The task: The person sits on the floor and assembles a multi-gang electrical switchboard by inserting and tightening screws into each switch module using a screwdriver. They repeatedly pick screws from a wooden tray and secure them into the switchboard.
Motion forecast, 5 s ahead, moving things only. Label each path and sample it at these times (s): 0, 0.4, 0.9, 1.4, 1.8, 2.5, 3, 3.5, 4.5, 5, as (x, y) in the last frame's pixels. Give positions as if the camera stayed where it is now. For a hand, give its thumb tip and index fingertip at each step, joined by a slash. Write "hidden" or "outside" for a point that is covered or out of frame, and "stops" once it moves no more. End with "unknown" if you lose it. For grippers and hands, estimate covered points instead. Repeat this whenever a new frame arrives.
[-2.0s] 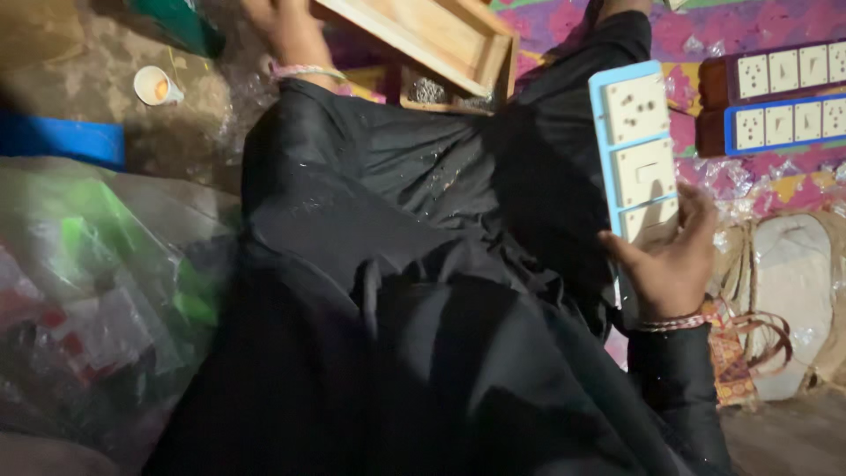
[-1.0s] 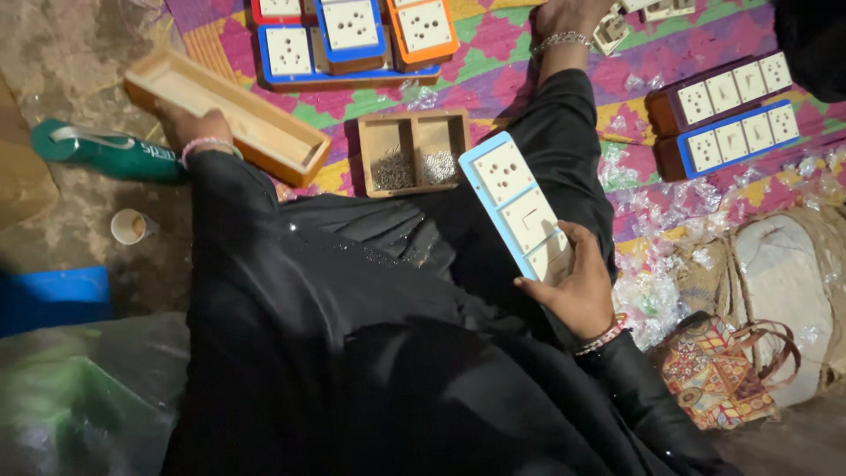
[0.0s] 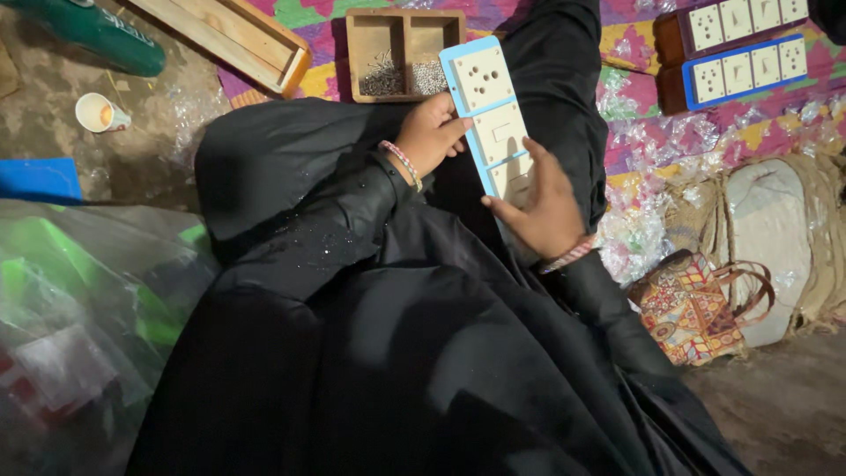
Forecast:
light blue switchboard panel with brown back: (500, 143) (492, 153) (488, 162) (492, 164) (501, 169) (515, 169) (513, 169) (513, 181) (512, 184) (512, 173)
two-compartment wooden screw tray: (406, 56) (406, 56) (406, 56) (406, 56) (406, 56) (395, 73) (385, 84) stops
left hand: (470, 120)/(473, 113) (463, 123)/(466, 116) (464, 136)/(465, 127) (459, 122)/(460, 122) (419, 166)/(411, 157) (400, 122)/(404, 111) (390, 107)/(390, 104) (417, 106)/(413, 102) (426, 111)/(423, 111) (426, 112)/(422, 111)
right hand: (495, 199)/(535, 138) (677, 151)/(748, 83) (448, 160)/(460, 72) (465, 150)/(466, 72) (480, 146)/(484, 63) (506, 127)/(500, 72) (505, 127)/(492, 75) (495, 136)/(481, 88) (494, 141)/(479, 94) (496, 134)/(481, 87)

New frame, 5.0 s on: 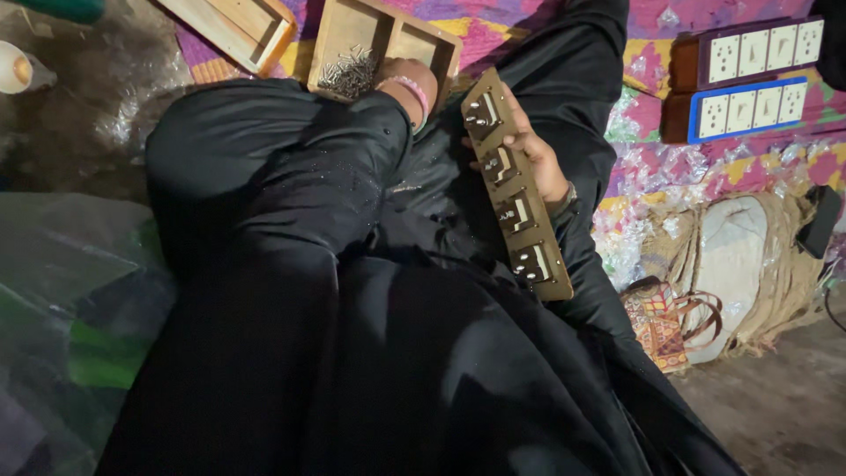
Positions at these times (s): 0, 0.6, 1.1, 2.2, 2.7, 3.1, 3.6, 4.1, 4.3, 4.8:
left hand: (419, 92)/(413, 89) (478, 84)/(474, 85) (480, 84)/(471, 85) (481, 89)/(475, 91) (464, 84)/(470, 94) (470, 92)/(477, 99) (426, 93)/(422, 86) (428, 104)/(424, 102) (418, 106)/(418, 100) (425, 102)/(423, 100)

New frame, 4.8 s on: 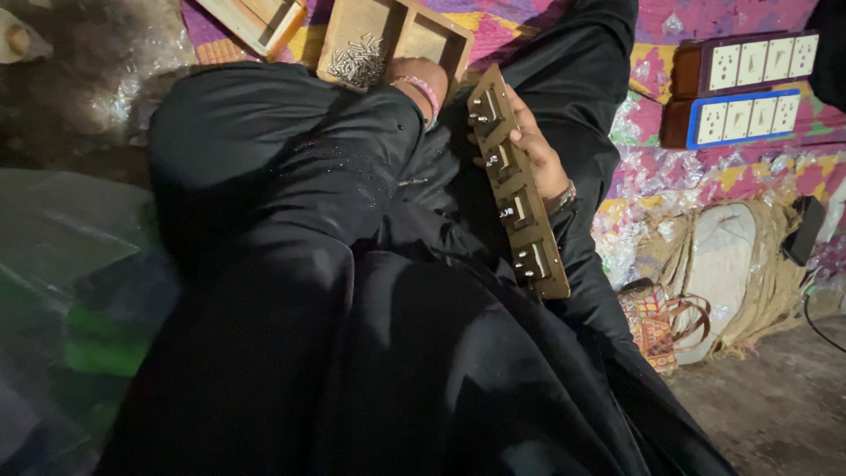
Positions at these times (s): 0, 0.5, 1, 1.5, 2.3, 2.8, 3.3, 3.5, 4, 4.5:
two-compartment wooden screw tray: (395, 45) (395, 48) (386, 24) (380, 34) stops
left hand: (426, 94)/(424, 92) (403, 43)/(398, 45) (425, 41)/(425, 40) (427, 43)/(425, 41) (484, 112)/(481, 112) (488, 113)/(485, 113) (493, 117)/(487, 116) stops
right hand: (514, 135)/(498, 86) (514, 136)/(498, 88) (513, 133)/(504, 107) (511, 136)/(505, 109) (509, 133)/(506, 122) stops

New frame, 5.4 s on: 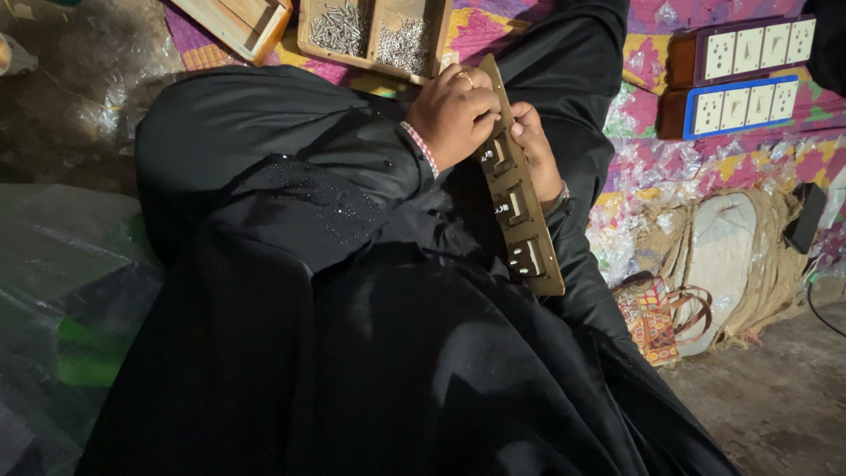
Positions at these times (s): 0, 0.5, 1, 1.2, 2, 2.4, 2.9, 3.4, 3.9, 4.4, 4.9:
light blue switchboard panel with brown back: (517, 177) (518, 177) (517, 173) (519, 175) (513, 178) (500, 182) (489, 164) (509, 138) (505, 125) stops
left hand: (495, 115)/(488, 110) (485, 109)/(489, 105) (480, 109)/(492, 112) (480, 110)/(492, 114) (493, 80)/(474, 50) (489, 78)/(478, 71) (483, 68)/(476, 38) (446, 31)/(438, 29) (420, 53)/(417, 45) (475, 54)/(467, 53) (491, 72)/(490, 74)
right hand: (517, 124)/(507, 112) (517, 125)/(508, 113) (517, 123)/(508, 111) (517, 125)/(509, 112) (507, 128)/(503, 113) (483, 147)/(487, 116) (477, 189)/(487, 116) (504, 156)/(507, 84) (517, 135)/(511, 73) (516, 136)/(505, 75) (516, 134)/(499, 75)

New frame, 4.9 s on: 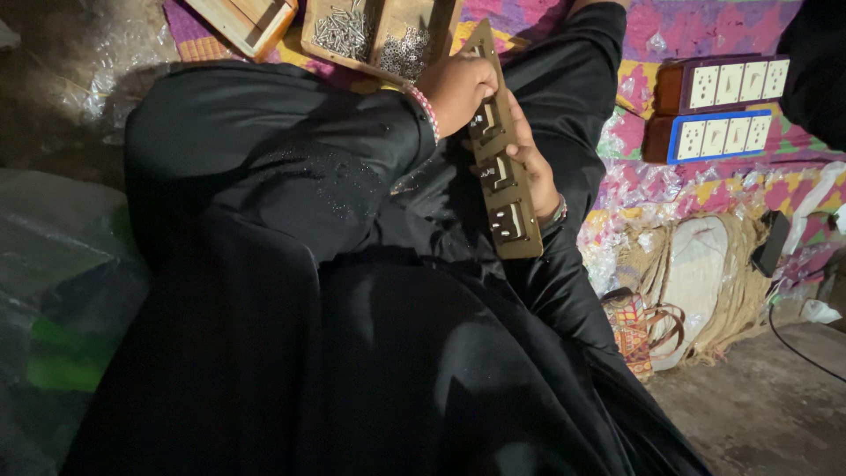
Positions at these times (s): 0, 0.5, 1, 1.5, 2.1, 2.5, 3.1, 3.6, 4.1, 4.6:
left hand: (490, 85)/(488, 86) (489, 85)/(488, 81) (490, 83)/(484, 80) (492, 90)/(487, 87) (494, 92)/(494, 90) (491, 93)/(495, 101) (482, 93)/(490, 96) (426, 38)/(425, 36) (432, 36)/(429, 35) (487, 101)/(483, 98)
right hand: (511, 147)/(498, 88) (513, 148)/(501, 91) (515, 147)/(504, 89) (515, 147)/(503, 89) (514, 147)/(500, 88) (513, 149)/(501, 90) (512, 148)/(501, 91) (511, 149)/(500, 92) (508, 142)/(496, 104) (514, 135)/(508, 119)

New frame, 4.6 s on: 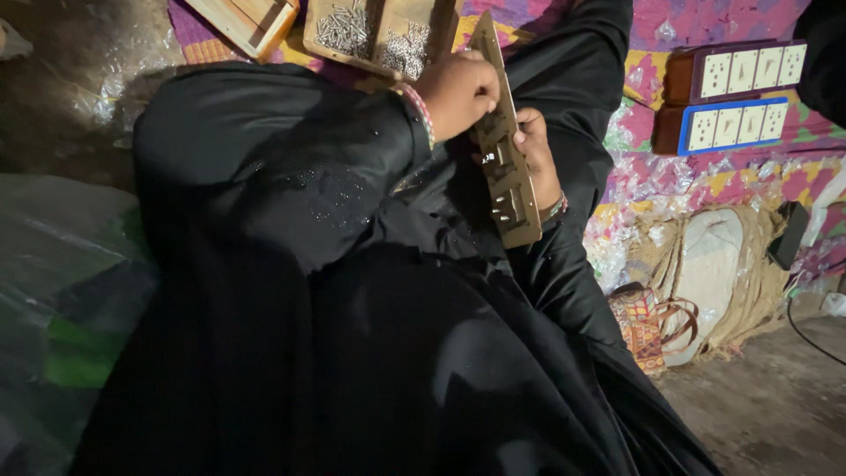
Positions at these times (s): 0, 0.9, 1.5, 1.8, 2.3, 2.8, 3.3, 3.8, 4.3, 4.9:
left hand: (490, 100)/(485, 98) (498, 114)/(497, 112) stops

